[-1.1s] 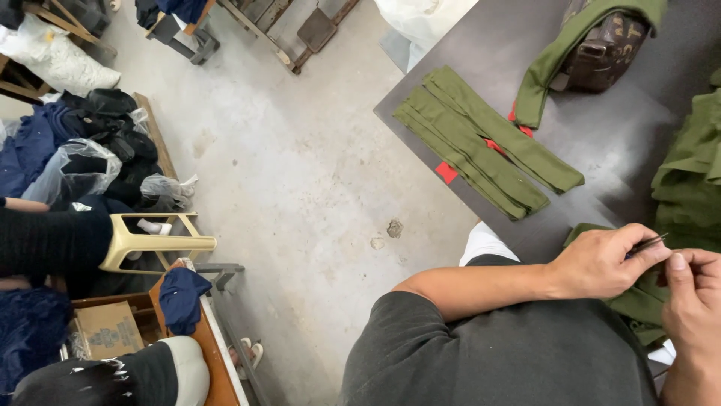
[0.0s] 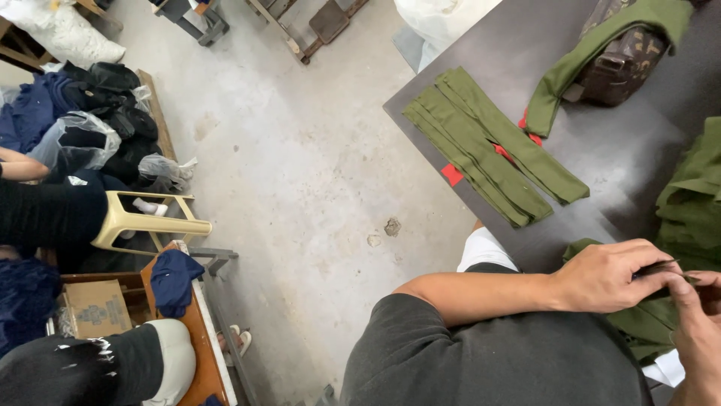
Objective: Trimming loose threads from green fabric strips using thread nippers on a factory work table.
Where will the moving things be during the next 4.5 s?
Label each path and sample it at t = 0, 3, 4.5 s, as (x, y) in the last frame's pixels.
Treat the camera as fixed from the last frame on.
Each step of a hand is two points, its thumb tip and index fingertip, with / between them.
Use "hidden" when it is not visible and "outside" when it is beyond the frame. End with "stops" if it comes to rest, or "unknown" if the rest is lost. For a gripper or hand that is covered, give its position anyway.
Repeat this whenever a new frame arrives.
thread nippers: (658, 267) (694, 241) (676, 266)
green fabric strip: (653, 302) (710, 280) (688, 257)
left hand: (671, 278)/(675, 268) (715, 260)/(715, 237) (695, 277)/(703, 243)
right hand: (683, 280)/(691, 278) outside (708, 264)/(708, 263)

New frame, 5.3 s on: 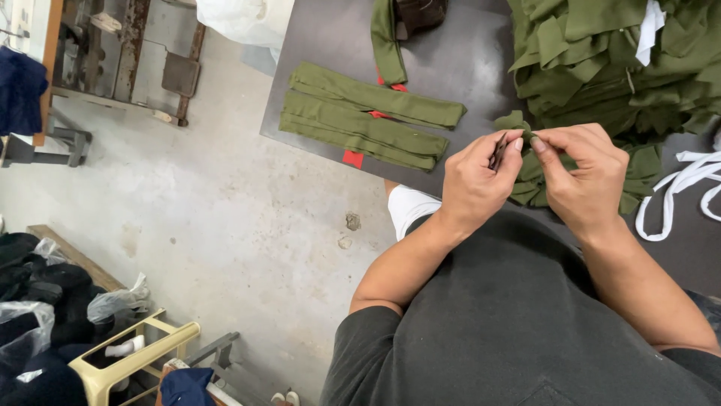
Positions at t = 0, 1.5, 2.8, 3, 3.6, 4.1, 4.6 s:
thread nippers: (498, 152) (528, 143) (536, 151) (538, 149) (474, 130) (491, 138) (472, 149)
green fabric strip: (524, 138) (547, 160) (540, 175) (538, 178) (511, 148) (530, 153) (512, 153)
left hand: (516, 144)/(515, 133) (531, 141)/(517, 134) (540, 162)/(519, 141) (542, 161)/(520, 144) (489, 127)/(492, 125) (523, 141)/(521, 140) (501, 135)/(504, 136)
right hand: (538, 136)/(535, 139) (548, 120)/(541, 124) (543, 123)/(550, 133) (548, 124)/(552, 129) (537, 119)/(537, 121) (549, 103)/(547, 113) (523, 130)/(527, 127)

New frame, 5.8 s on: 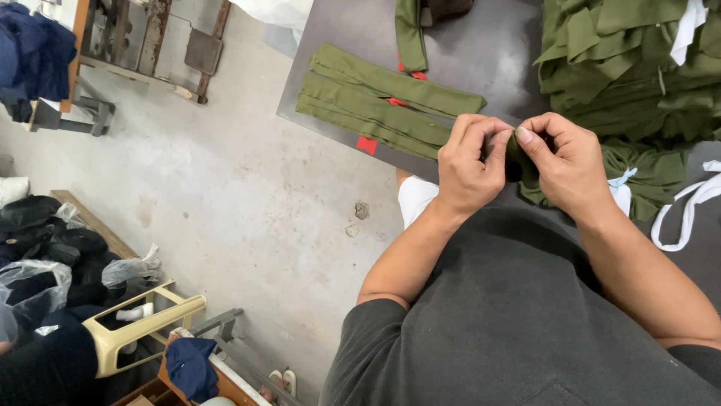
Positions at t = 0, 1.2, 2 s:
thread nippers: (487, 148) (497, 149) (501, 142)
green fabric strip: (516, 156) (526, 145) (521, 146)
left hand: (502, 130)/(506, 131) (520, 143)/(508, 113) (516, 143)/(512, 118)
right hand: (522, 132)/(521, 138) (537, 122)/(536, 128) (531, 125)/(528, 131)

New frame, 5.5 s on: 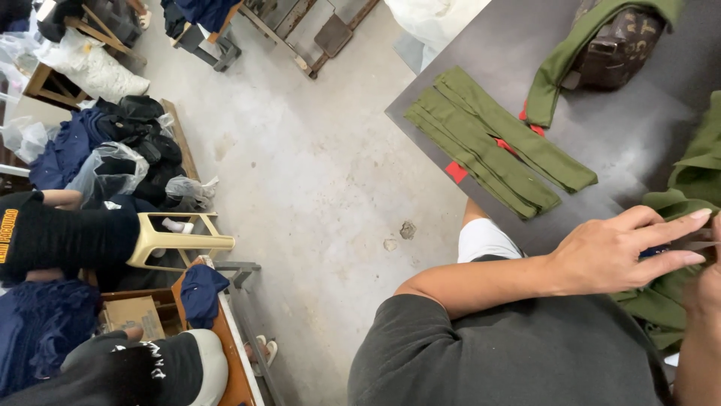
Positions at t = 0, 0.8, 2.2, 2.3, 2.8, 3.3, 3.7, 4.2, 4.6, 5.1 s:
thread nippers: (669, 247) (668, 245) (685, 262) (688, 265) (692, 274) (690, 274) (679, 245) (699, 244) (670, 254) (678, 247)
green fabric strip: (682, 214) (678, 215) (707, 227) (708, 223) (691, 221) (690, 221) (709, 220) (711, 218) (689, 232) (687, 232)
left hand: (686, 261)/(701, 214) (673, 258)/(688, 222) (703, 277)/(713, 239) (707, 279)/(719, 243) (709, 279)/(719, 245) (710, 281)/outside (703, 259)/(714, 218) (700, 262)/(718, 216) (683, 264)/(699, 221) (683, 260)/(696, 219)
right hand: (715, 216)/(687, 206) (715, 217)/(682, 226) outside/(696, 232) outside/(711, 243) outside outside/(718, 222) outside/(714, 219) outside (720, 235)/(711, 235) (716, 235)/(705, 240)

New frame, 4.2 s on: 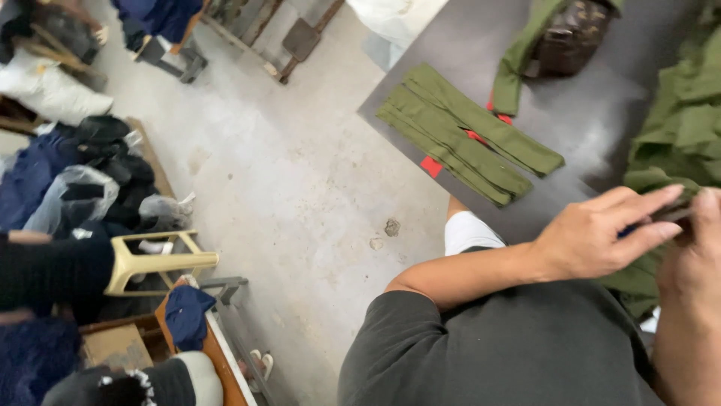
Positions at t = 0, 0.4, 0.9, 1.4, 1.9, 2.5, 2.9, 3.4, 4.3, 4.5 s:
thread nippers: (660, 217) (635, 229) (642, 222) (640, 220) (638, 218) (635, 219) (633, 219) (607, 209) (606, 197) (606, 194)
green fabric strip: (670, 189) (651, 205) (649, 205) (649, 203) (645, 203) (643, 204) (641, 205) (638, 209) (638, 220) (636, 222)
left hand: (663, 234)/(674, 188) (648, 237)/(658, 195) (647, 233)/(655, 193) (644, 232)/(653, 194) (644, 229)/(651, 194) (644, 229)/(651, 196) (642, 226)/(650, 197) (639, 212)/(639, 178) (637, 209)/(632, 182) (636, 207)/(631, 180)
right hand: (704, 199)/(690, 195) (679, 205)/(671, 206) (675, 206)/(666, 211) (669, 205)/(662, 208) (669, 204)/(660, 207) (664, 205)/(656, 209) (663, 206)/(654, 209) (664, 207)/(655, 207) (651, 213)/(655, 220) (656, 215)/(654, 222)

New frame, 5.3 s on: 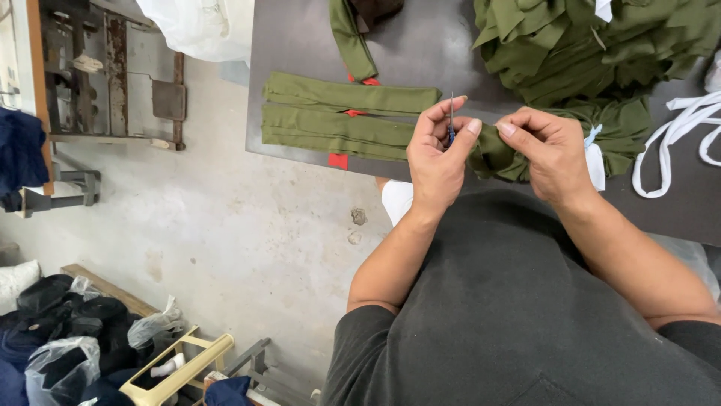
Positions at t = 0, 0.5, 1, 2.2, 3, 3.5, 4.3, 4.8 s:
thread nippers: (451, 123) (444, 122) (454, 137) (459, 140) (457, 141) (478, 168) (490, 149) (493, 149)
left hand: (476, 124)/(461, 103) (462, 122)/(457, 106) (482, 137)/(463, 112) (478, 137)/(463, 115) (472, 133)/(467, 114) (492, 160)/(488, 128) (494, 154)/(492, 123) (497, 156)/(495, 123)
right hand: (502, 126)/(501, 135) (497, 128)/(498, 133) (494, 125)/(501, 121) (502, 127)/(499, 139) (496, 131)/(495, 137) (503, 117)/(502, 123) (513, 119)/(506, 126) (517, 120)/(509, 130)

